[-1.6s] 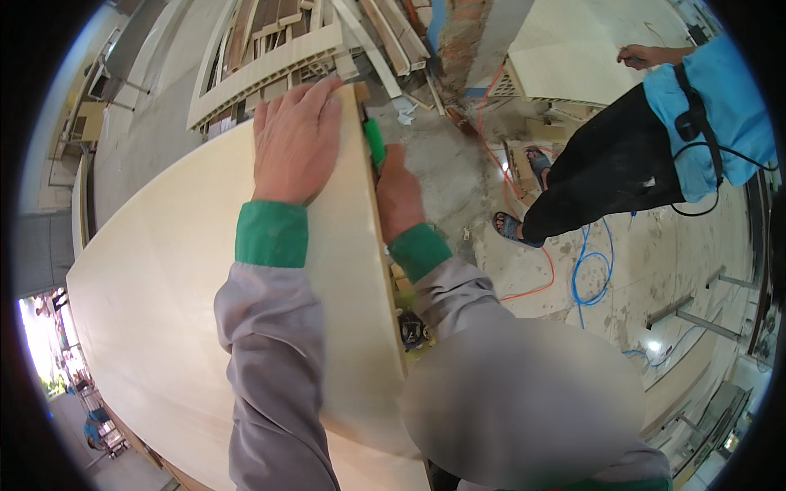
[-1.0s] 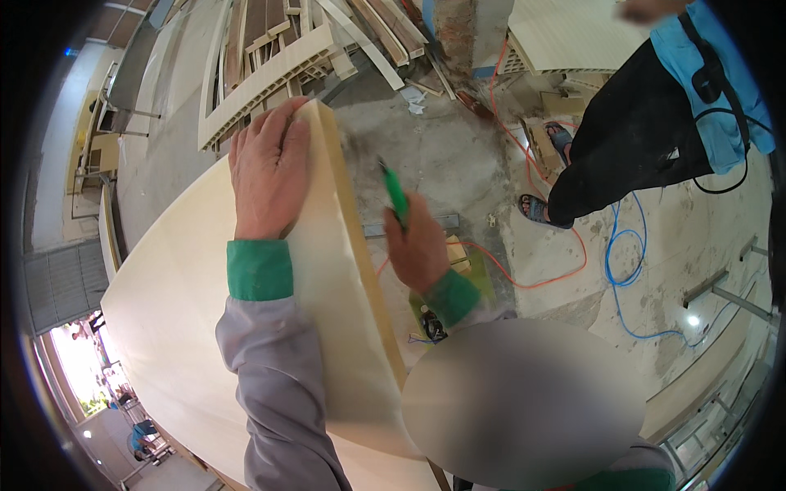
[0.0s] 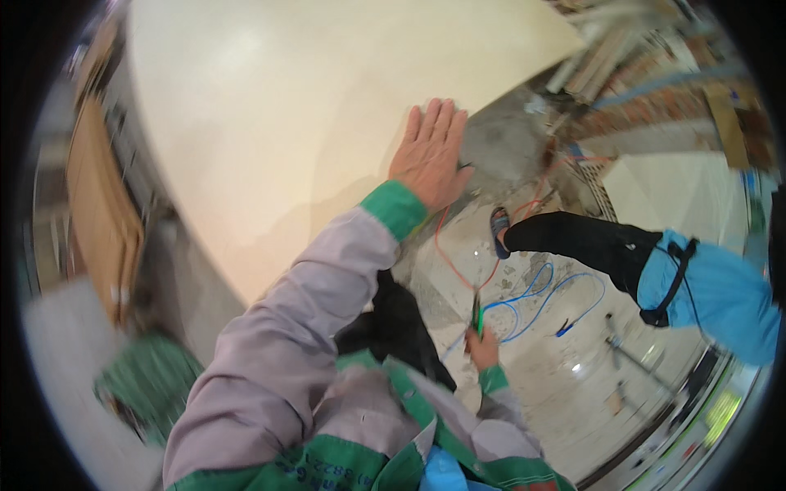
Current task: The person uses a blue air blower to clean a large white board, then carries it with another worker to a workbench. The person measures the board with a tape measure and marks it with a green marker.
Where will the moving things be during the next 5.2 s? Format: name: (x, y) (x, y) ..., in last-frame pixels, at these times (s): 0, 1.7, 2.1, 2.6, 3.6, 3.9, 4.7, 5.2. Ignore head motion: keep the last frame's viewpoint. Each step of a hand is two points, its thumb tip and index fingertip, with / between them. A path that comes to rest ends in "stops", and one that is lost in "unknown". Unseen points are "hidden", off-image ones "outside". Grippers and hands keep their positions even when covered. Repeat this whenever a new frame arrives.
green utility knife: (476, 313) (399, 207) (338, 239) (291, 269) (295, 264) (301, 256) (464, 203) (296, 259)
left hand: (466, 167)/(460, 114) (446, 383)/(445, 386) (289, 320)/(287, 319) (260, 304)/(261, 303) (261, 305)/(262, 303) (261, 303)/(263, 301) (265, 285)/(267, 260) (387, 347)/(391, 343)
right hand: (467, 330)/(469, 333) (376, 229)/(382, 214) (358, 245)/(367, 233) (307, 274)/(313, 257) (311, 270)/(315, 251) (316, 260)/(323, 244) (478, 217)/(487, 215) (311, 265)/(325, 244)

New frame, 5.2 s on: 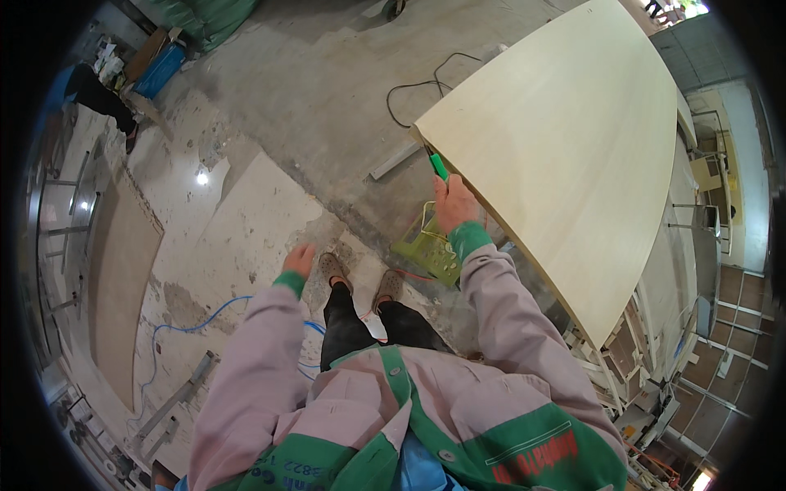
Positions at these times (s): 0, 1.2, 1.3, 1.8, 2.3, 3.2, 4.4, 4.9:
green utility knife: (437, 164) (439, 176) (437, 161) (439, 192) (431, 157) (558, 250) (413, 371) hidden
left hand: (312, 247)/(310, 250) (297, 335)/(299, 339) (298, 332)/(299, 335) (293, 324)/(291, 323) (293, 322)/(290, 319) (384, 143)/(374, 133) (417, 136)/(409, 144) (369, 165)/(360, 167)
right hand: (436, 179)/(449, 190) (442, 197)/(453, 201) (436, 180)/(449, 185) (441, 199)/(449, 196) (433, 180)/(442, 185) (541, 266)/(540, 259) (431, 389)/(430, 382) (270, 310)/(270, 308)

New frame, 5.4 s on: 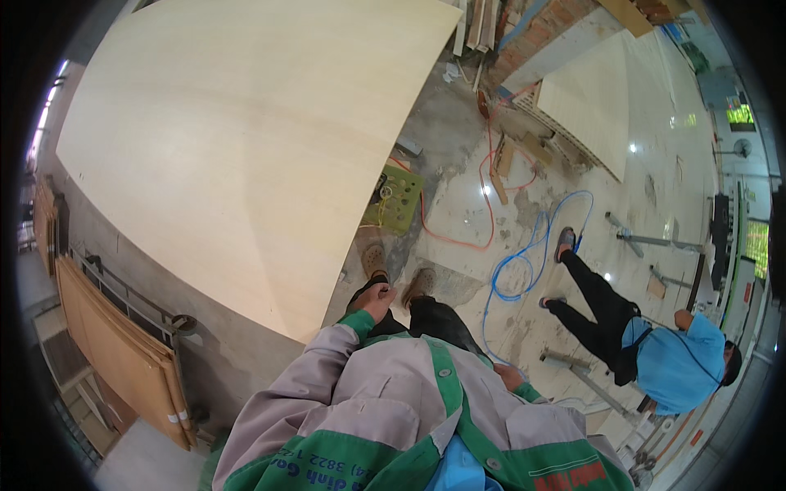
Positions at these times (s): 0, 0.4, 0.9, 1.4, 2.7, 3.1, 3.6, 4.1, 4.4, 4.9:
black and red battery pack: (379, 188) (379, 188) (379, 188) (372, 185) (279, 178) (278, 176) (290, 151) (291, 141) (280, 149) (279, 152)
small white wired rotary motor tool: (387, 193) (387, 193) (385, 192) (411, 191) (623, 197) (594, 214) (561, 192) (566, 185) (586, 206) (585, 217)
black wired battery connector: (368, 190) (368, 190) (368, 190) (352, 187) (262, 183) (269, 198) (270, 186) (272, 174) (273, 167) (230, 192)
left hand: (395, 290)/(384, 290) (373, 312)/(360, 306) (369, 192)/(353, 182) (370, 190)/(345, 186) (283, 197)/(252, 188) (291, 207)/(248, 187) (322, 169)/(269, 144) (304, 169)/(272, 124) (294, 182)/(240, 143) (244, 215)/(221, 170)
right hand: (489, 375)/(485, 371) (454, 277)/(464, 263) (380, 207)/(383, 191) (394, 201)/(402, 191) (635, 208)/(606, 170) (608, 207)/(572, 180) (587, 167)/(558, 159) (594, 166)/(570, 151) (612, 194)/(579, 174) (614, 201)/(581, 189)

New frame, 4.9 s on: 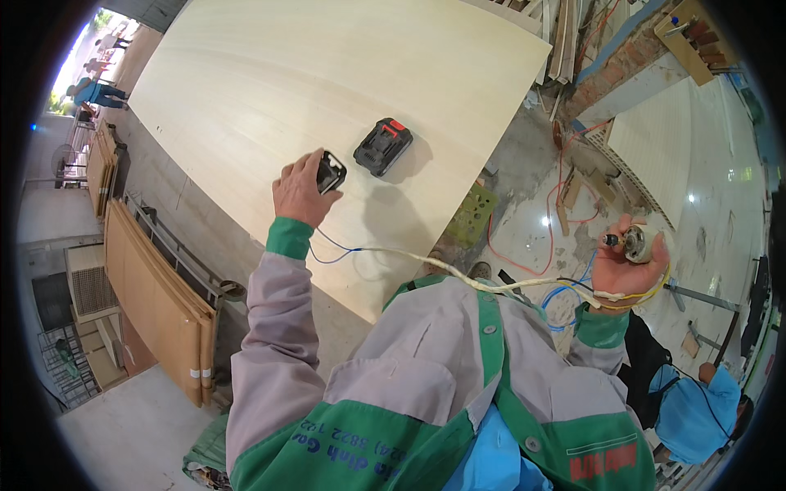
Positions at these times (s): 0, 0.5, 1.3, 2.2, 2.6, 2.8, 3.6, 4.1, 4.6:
black and red battery pack: (383, 146) (396, 135) (423, 91) stops
small white wired rotary motor tool: (639, 243) (631, 253) (591, 108) (562, 76) (559, 83) (566, 98) (547, 111) (551, 127) (536, 136)
black wired battery connector: (329, 172) (384, 136) (421, 79) stops
left hand: (340, 195)/(326, 151) (397, 156)/(388, 114) (430, 82)/(417, 68) (421, 86)/(413, 69) (423, 85)/(414, 68) stops
right hand: (663, 236)/(638, 222) (648, 246)/(626, 236) (603, 100)/(589, 100) (568, 67)/(560, 70) (567, 75)/(558, 77) (568, 83)/(559, 85) (556, 101)/(548, 105) (553, 114)/(543, 116) (543, 125)/(533, 126)

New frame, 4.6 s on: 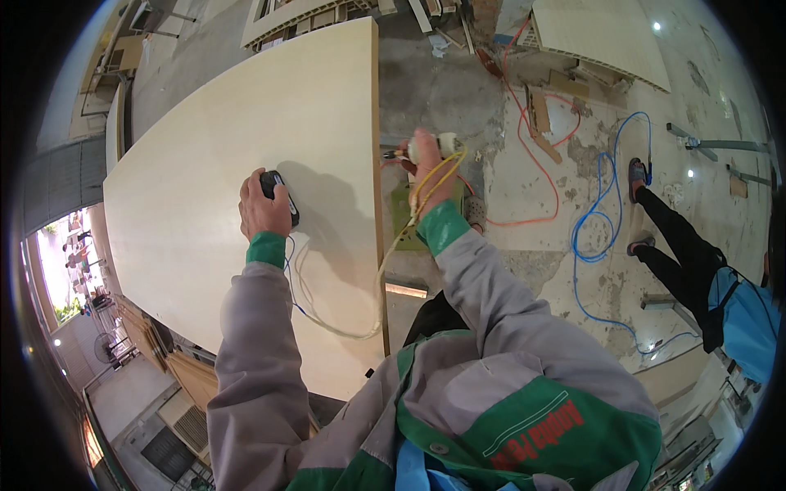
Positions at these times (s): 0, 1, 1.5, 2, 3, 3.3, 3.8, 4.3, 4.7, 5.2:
black and red battery pack: (281, 199) (281, 196) (282, 195) (294, 276) (291, 326) (290, 316) (290, 313) (290, 310) stops
small white wired rotary motor tool: (429, 147) (426, 156) (445, 185) (426, 211) (447, 274) (448, 287) (428, 305) (450, 333) (447, 342) (441, 360)
black wired battery connector: (270, 185) (271, 181) (270, 180) (289, 266) (284, 316) (283, 307) (284, 303) (284, 300) stops
left hand: (278, 188)/(260, 171) (277, 184)/(259, 168) (278, 181)/(260, 166) (297, 275)/(279, 249) (289, 323)/(276, 301) (288, 313)/(275, 291) (287, 309)/(275, 287) (288, 306)/(275, 283) stops
right hand: (426, 130)/(419, 135) (425, 143)/(416, 148) (428, 170)/(419, 173) (426, 194)/(419, 200) (434, 259)/(427, 253) (443, 277)/(439, 271) (435, 299)/(428, 291) (448, 327)/(443, 315) (439, 334)/(432, 329) (437, 353)/(430, 351)

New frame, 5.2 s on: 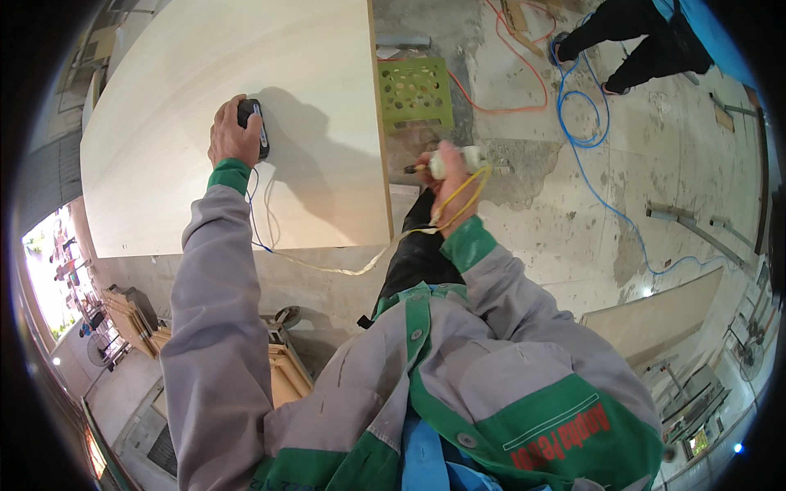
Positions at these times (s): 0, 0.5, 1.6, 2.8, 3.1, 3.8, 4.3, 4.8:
black and red battery pack: (255, 129) (255, 128) (263, 120) (215, 155) (232, 120) (212, 109) (212, 103) (211, 98)
small white wired rotary motor tool: (452, 161) (437, 180) (457, 217) (403, 228) (397, 209) (384, 153) (376, 106) (382, 59)
black wired battery connector: (248, 113) (248, 112) (256, 103) (208, 146) (230, 115) (211, 105) (212, 99) (211, 94)
left hand: (251, 117)/(241, 97) (251, 114)/(241, 94) (261, 109)/(248, 88) (209, 151)/(198, 130) (246, 121)/(227, 106) (217, 102)/(205, 99) (220, 101)/(205, 94) (218, 97)/(204, 90)
right hand: (445, 144)/(435, 152) (434, 167)/(429, 171) (450, 202)/(442, 203) (368, 213)/(385, 213) (365, 202)/(380, 200) (354, 154)/(366, 151) (351, 106)/(367, 105) (349, 68)/(371, 71)

